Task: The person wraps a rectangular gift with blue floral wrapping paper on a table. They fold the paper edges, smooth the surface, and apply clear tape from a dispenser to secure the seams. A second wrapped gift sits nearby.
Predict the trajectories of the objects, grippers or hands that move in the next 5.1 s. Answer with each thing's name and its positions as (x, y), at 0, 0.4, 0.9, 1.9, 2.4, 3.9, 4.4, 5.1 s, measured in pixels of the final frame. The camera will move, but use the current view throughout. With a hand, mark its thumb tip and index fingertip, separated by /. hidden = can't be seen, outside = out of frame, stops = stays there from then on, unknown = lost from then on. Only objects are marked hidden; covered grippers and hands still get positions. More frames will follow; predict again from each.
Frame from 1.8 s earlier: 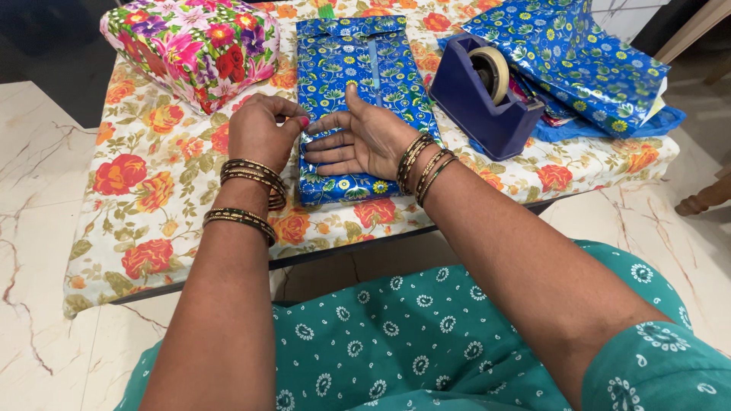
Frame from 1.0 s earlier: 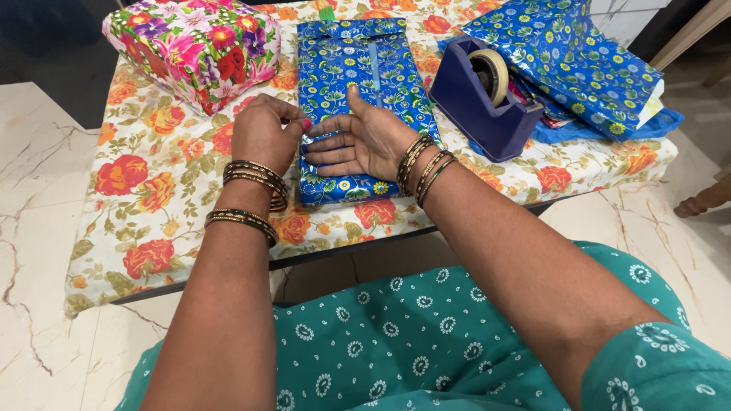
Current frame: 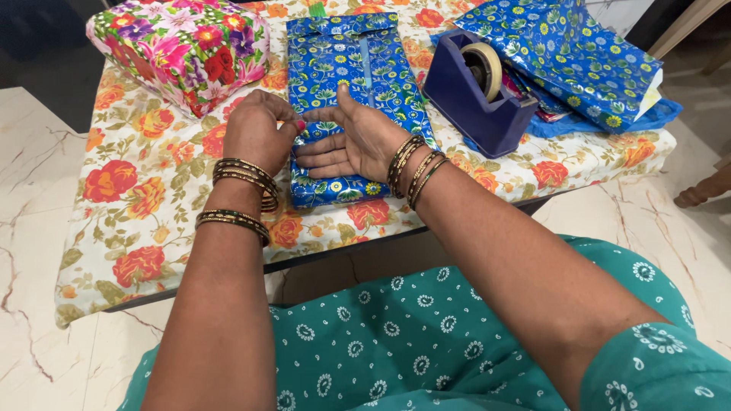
left hand: (299, 127)/(291, 123) (287, 123)/(278, 117) (279, 127)/(277, 127) (286, 128)/(286, 129) (288, 133)/(290, 136) (305, 155)/(296, 139) (305, 158)/(298, 139) (305, 153)/(268, 109)
right hand: (343, 83)/(305, 119) (350, 81)/(336, 106) (349, 89)/(341, 111) (347, 92)/(341, 114) (346, 93)/(341, 115) (345, 95)/(336, 114) stops

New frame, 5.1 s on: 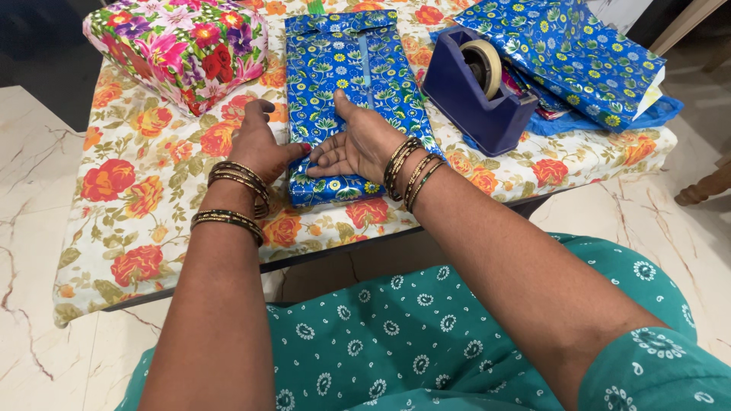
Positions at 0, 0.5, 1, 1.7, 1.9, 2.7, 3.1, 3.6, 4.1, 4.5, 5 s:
left hand: (304, 151)/(266, 107) (304, 140)/(263, 106) (303, 138)/(265, 110) (322, 136)/(303, 113) (319, 144)/(301, 119) (318, 136)/(300, 103) (330, 135)/(317, 109) (405, 181)/(392, 139) (409, 187)/(393, 142) (407, 182)/(392, 135) (294, 109)/(297, 125)
right hand: (342, 94)/(332, 112) (342, 96)/(332, 113) (342, 96)/(331, 114) (342, 96)/(321, 127) (342, 98)/(325, 119) (375, 76)/(344, 90) (502, 114)/(477, 98) (435, 178)/(432, 140) (425, 180)/(425, 143) (425, 176)/(427, 138) (453, 159)/(458, 132)

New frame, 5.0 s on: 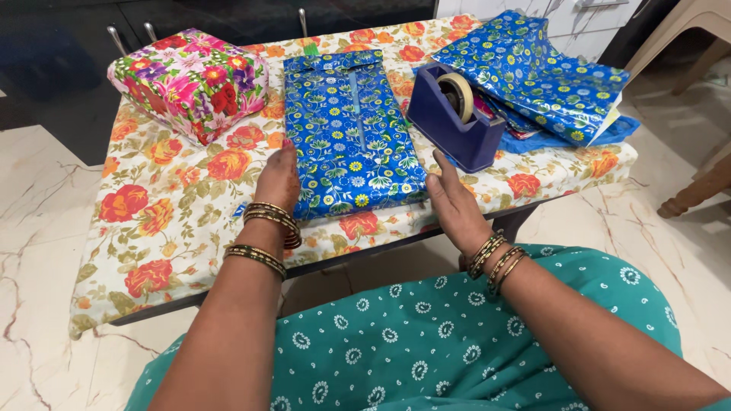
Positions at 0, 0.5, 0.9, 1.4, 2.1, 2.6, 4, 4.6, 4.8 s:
flat gift wrapped in blue floral paper: (346, 127) (345, 131) (348, 136) (379, 130) (378, 137) (371, 145) (304, 126) (328, 136) (332, 131)
left hand: (287, 140)/(290, 154) (281, 141)/(289, 157) (298, 156)/(293, 170) (329, 165)/(323, 171) (216, 141)/(275, 155) (127, 157)/(205, 150) (328, 177)/(333, 175) (331, 204)/(332, 196) (352, 231)/(348, 189)
right hand: (431, 178)/(436, 155) (453, 164)/(426, 169) (466, 172)/(441, 173) (459, 182)/(432, 182) (495, 157)/(482, 153) (516, 139)/(483, 135) (361, 172)/(391, 127) (393, 190)/(391, 153) (365, 220)/(355, 179)

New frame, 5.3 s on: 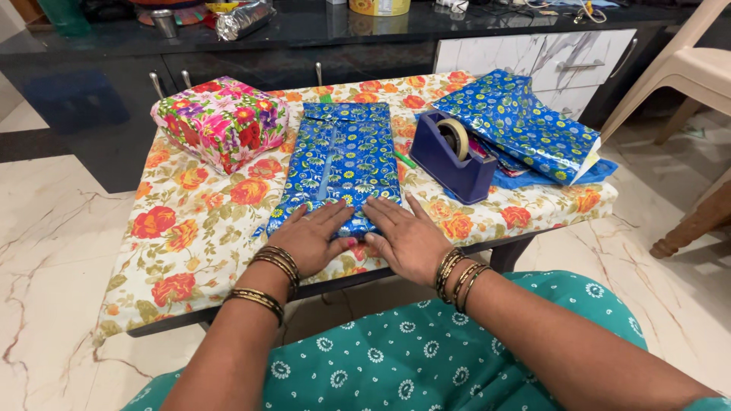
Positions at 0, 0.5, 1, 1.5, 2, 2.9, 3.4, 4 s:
left hand: (352, 243)/(352, 209) (305, 204)/(299, 191) (308, 207)/(300, 202) (311, 205)/(281, 180) (347, 217)/(328, 201) (361, 253)/(334, 203) (356, 252)/(335, 204) (364, 252)/(334, 202)
right hand: (371, 238)/(368, 207) (372, 237)/(370, 205) (370, 238)/(367, 204) (369, 237)/(368, 201) (368, 239)/(367, 202) (375, 243)/(366, 200) (378, 247)/(367, 201) (381, 250)/(368, 202)

